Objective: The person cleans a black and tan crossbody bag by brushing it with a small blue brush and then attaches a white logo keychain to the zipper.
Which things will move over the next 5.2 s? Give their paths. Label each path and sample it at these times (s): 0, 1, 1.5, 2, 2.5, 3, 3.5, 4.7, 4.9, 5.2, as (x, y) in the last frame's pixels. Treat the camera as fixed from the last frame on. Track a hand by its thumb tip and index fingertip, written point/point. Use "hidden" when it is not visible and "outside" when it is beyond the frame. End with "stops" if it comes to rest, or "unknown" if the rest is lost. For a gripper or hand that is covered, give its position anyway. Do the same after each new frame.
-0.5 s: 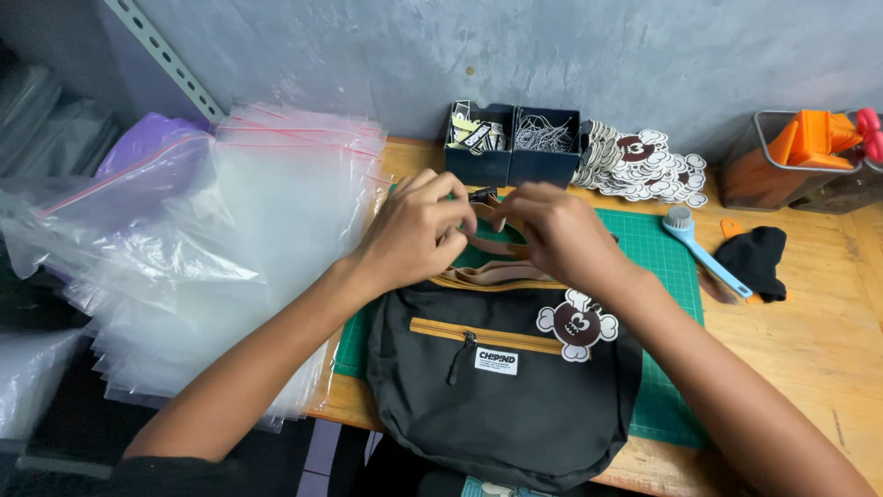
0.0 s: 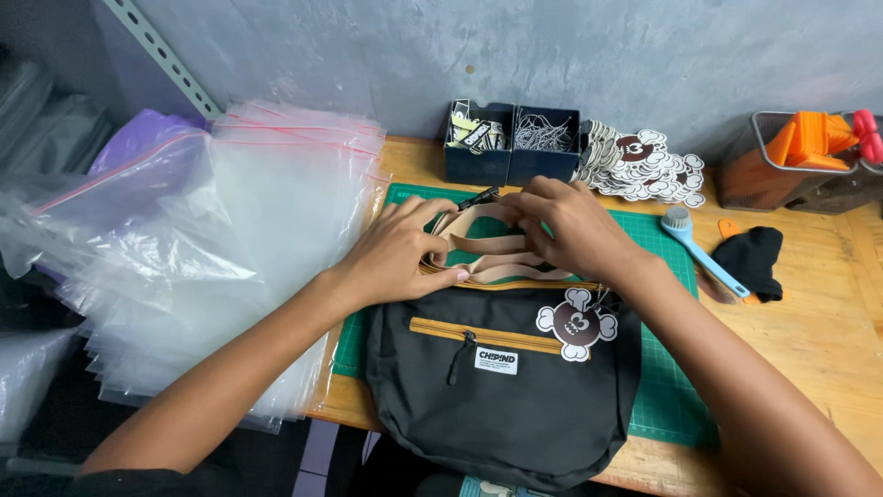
black and tan crossbody bag: (501, 373) (502, 371) (501, 367) (499, 367) (500, 365) (499, 366) (501, 368) (531, 343) (541, 341) (527, 344)
brown and white skull-and-crossbones tag: (577, 324) (577, 324) (577, 324) (577, 324) (577, 324) (577, 324) (577, 324) (630, 319) (658, 315) (670, 346)
left hand: (462, 276)/(433, 269) (445, 260)/(411, 257) (453, 258)/(424, 253) (447, 250)/(428, 253) (448, 249)/(419, 258) (445, 254)/(440, 236) (458, 250)/(448, 246) (515, 225)/(514, 222) (534, 215)/(528, 215) (519, 240)/(504, 238)
right hand: (524, 227)/(515, 217) (525, 243)/(532, 216) (554, 250)/(556, 229) (541, 261)/(552, 242) (546, 249)/(555, 244) (557, 249)/(558, 225) (513, 256)/(515, 235) (547, 279)/(539, 263) (552, 269)/(541, 255) (546, 225)/(571, 276)

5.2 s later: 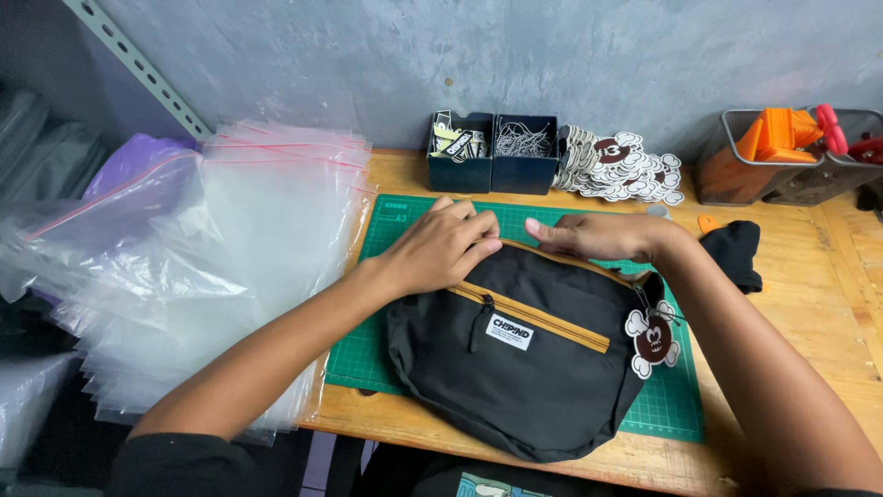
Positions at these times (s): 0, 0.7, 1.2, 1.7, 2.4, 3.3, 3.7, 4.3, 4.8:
black and tan crossbody bag: (513, 344) (503, 347) (500, 353) (503, 354) (499, 354) (490, 337) (491, 335) (508, 324) (505, 319)
brown and white skull-and-crossbones tag: (653, 340) (640, 324) (644, 344) (646, 360) (640, 358) (624, 313) (626, 311) (627, 283) (629, 259)
left hand: (499, 242)/(485, 241) (477, 265)/(448, 257) (479, 245)/(446, 243) (488, 244)/(451, 243) (483, 247)/(449, 242) (471, 237)/(446, 242) (492, 247)/(483, 254) (496, 243)/(497, 224) (507, 277)/(502, 234)
right hand: (526, 227)/(554, 276) (553, 277)/(559, 279) (554, 283)/(572, 306) (496, 273)/(491, 271) (479, 262)/(480, 258) (512, 227)/(524, 243) (568, 272)/(581, 284) (564, 250)/(554, 229) (500, 296)/(502, 247)

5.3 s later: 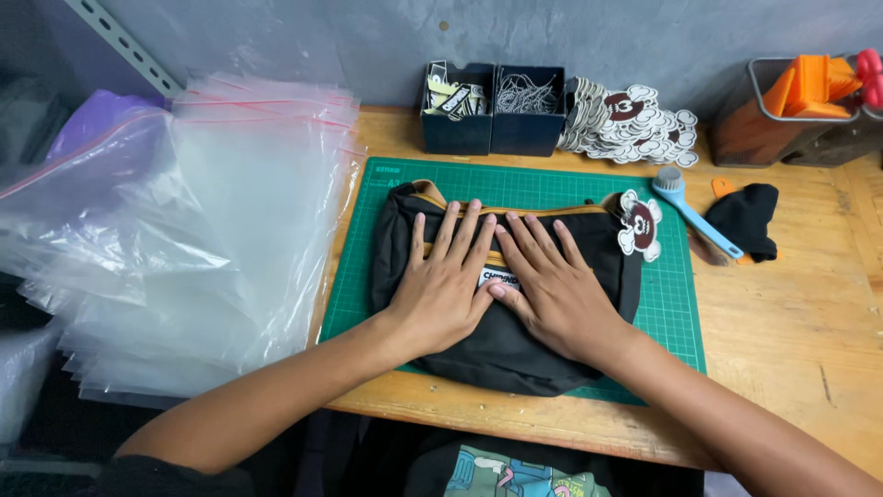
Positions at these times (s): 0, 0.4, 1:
brown and white skull-and-crossbones tag: (639, 226) (639, 226) (594, 256)
left hand: (491, 282)/(494, 218) (498, 276)/(483, 213) (488, 261)/(484, 211)
right hand: (489, 289)/(496, 232) (508, 271)/(513, 224) (622, 219)/(622, 212)

